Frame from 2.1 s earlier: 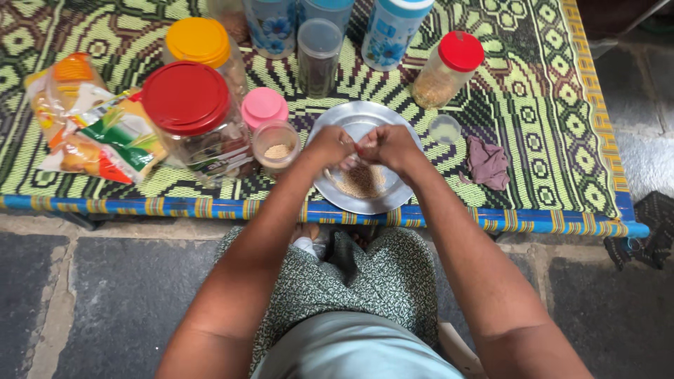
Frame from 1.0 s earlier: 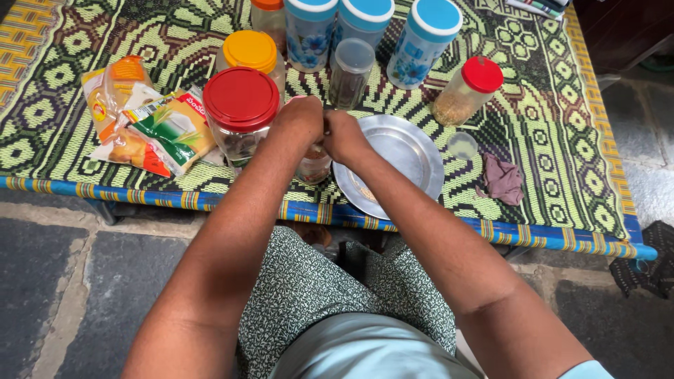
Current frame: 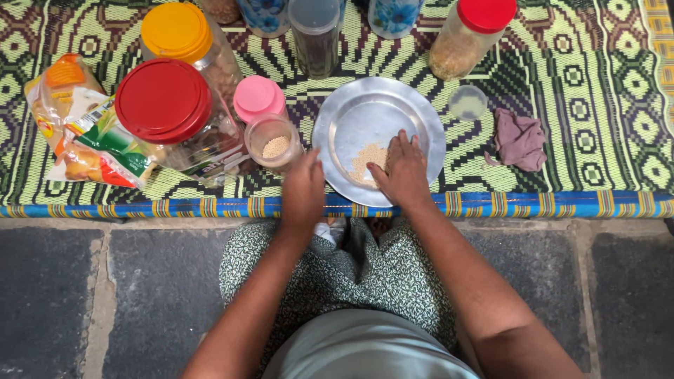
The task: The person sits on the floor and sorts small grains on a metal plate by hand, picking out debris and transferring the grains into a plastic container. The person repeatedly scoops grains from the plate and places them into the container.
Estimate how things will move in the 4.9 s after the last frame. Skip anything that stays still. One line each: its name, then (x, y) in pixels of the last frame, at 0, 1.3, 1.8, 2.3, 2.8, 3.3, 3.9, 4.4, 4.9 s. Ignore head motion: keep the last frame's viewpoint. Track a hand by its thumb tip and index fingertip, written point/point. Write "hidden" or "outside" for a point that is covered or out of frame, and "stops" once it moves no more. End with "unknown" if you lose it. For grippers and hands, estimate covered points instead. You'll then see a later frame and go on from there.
round metal plate: (379, 142) (392, 144) (392, 141) (367, 149) stops
heap of small pale grains: (369, 161) (383, 163) (385, 152) (357, 170) (364, 172) (360, 172) (354, 182) (367, 176) (365, 173)
left hand: (319, 164)/(320, 151) (327, 184)/(325, 171) (371, 176)/(371, 171) (338, 186)/(335, 185) (354, 180)/(345, 167) (351, 180)/(341, 156) (342, 171)/(342, 155) stops
right hand: (370, 167)/(397, 139) (387, 160)/(413, 134) (387, 155)/(410, 132) (375, 169)/(383, 146) (379, 174)/(379, 161) (375, 159)/(387, 138) (360, 169)/(353, 153) (386, 158)/(383, 158) (381, 191)/(372, 191)

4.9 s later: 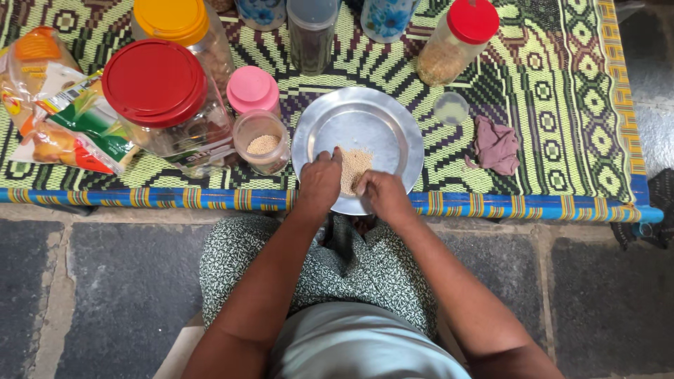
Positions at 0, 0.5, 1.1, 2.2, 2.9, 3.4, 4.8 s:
small open clear plastic container: (262, 142) (262, 142) (262, 142) (262, 142) (262, 139) (275, 134) (283, 133)
left hand: (330, 170)/(333, 148) (326, 160)/(334, 147) (354, 154)/(345, 134) (341, 201)/(334, 152) (291, 155)/(262, 137) (290, 145)/(274, 142) (358, 154)/(362, 153)
right hand: (370, 187)/(361, 187) (380, 187)/(374, 174) (371, 173)/(378, 151) (356, 197)/(373, 158) (347, 191)/(376, 160) (348, 189)/(381, 158) (378, 162)/(373, 156)

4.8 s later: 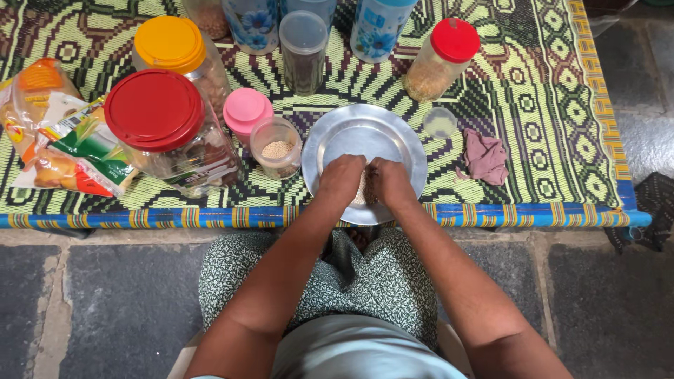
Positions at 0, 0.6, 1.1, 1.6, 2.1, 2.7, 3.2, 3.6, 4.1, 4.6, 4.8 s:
heap of small pale grains: (360, 187) (354, 186) (348, 196) (348, 196) (348, 196) (369, 176) (368, 178) (366, 178) (365, 178) (365, 182) (362, 184)
left hand: (355, 168)/(359, 166) (361, 167)/(357, 165) (278, 118)/(272, 109) (268, 121)/(268, 116) (300, 108)/(298, 105) (350, 171)/(349, 160) (355, 156)/(357, 140) (353, 167)/(357, 159) (347, 169)/(353, 160) (350, 170)/(355, 161) (343, 163)/(348, 141)
right hand: (374, 175)/(370, 169) (360, 165)/(362, 166) (287, 128)/(290, 126) (280, 128)/(277, 122) (304, 121)/(300, 108) (397, 177)/(393, 152) (388, 163)/(377, 138) (382, 173)/(369, 153) (392, 180)/(376, 155) (386, 180)/(370, 156) (380, 171)/(375, 129)

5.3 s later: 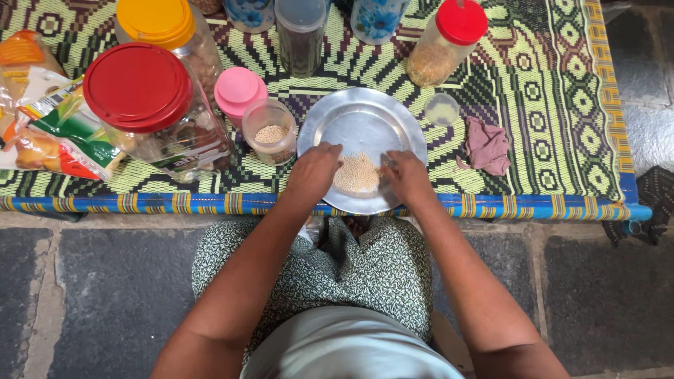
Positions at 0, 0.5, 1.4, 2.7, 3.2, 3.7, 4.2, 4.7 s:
heap of small pale grains: (357, 174) (355, 182) (349, 169) (338, 179) (338, 179) (357, 174) stops
left hand: (338, 166)/(337, 152) (349, 169)/(354, 161) (340, 141)/(339, 140) (257, 100)/(253, 91) (312, 134)/(315, 133) (337, 161)/(342, 143) (343, 162)/(350, 148) (345, 190)/(338, 159)
right hand: (382, 171)/(386, 152) (364, 176)/(361, 163) (353, 140)/(351, 134) (268, 110)/(268, 101) (371, 133)/(370, 132) (377, 168)/(364, 142) (372, 177)/(362, 146) (390, 161)/(388, 156)

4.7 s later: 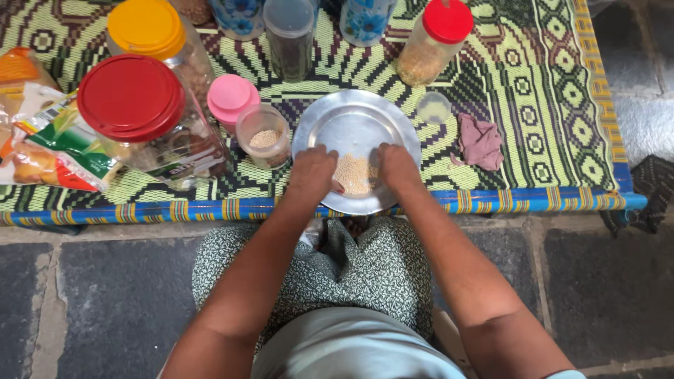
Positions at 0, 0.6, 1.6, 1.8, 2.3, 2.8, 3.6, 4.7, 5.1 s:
heap of small pale grains: (355, 175) (350, 171) (349, 168) (347, 167) (350, 172) (349, 174) (340, 170) (340, 170) (350, 169)
left hand: (340, 190)/(331, 159) (334, 180)/(331, 159) (330, 174)/(328, 154) (329, 173)/(334, 152) (340, 160)/(343, 157) (351, 159)/(348, 159) (247, 97)/(241, 81) (323, 136)/(326, 135) (333, 155)/(338, 135)
right hand: (384, 158)/(382, 153) (361, 182)/(358, 183) (364, 173)/(365, 157) (352, 183)/(360, 158) (355, 165)/(355, 159) (355, 162)/(355, 159) (266, 103)/(271, 100) (357, 134)/(352, 130) (370, 163)/(359, 136)

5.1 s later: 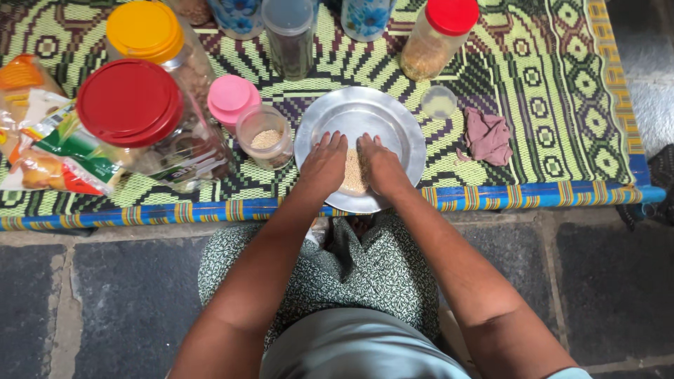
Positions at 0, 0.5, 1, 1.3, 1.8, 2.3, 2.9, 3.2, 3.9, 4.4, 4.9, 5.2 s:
heap of small pale grains: (354, 172) (357, 175) (350, 179) (354, 171) (355, 173) (359, 177) (355, 178) (342, 163) (339, 172) (339, 172) (346, 166) (355, 172)
left hand: (337, 157)/(341, 137) (342, 156)/(346, 141) (342, 177)/(342, 162) (338, 178)/(339, 166) (338, 175)/(342, 160) (350, 162)/(353, 157) (360, 162)/(359, 163) (328, 125)/(326, 123) (262, 104)/(251, 87) (268, 100)/(270, 96) (346, 179)/(336, 156) (348, 149)/(339, 124)
right hand: (374, 165)/(363, 138) (373, 169)/(364, 142) (364, 187)/(362, 162) (358, 189)/(364, 167) (355, 192)/(364, 168) (363, 172)/(364, 167) (365, 165)/(363, 162) (335, 128)/(335, 123) (268, 104)/(269, 104) (324, 110)/(319, 104) (357, 177)/(353, 155) (375, 165)/(377, 132)

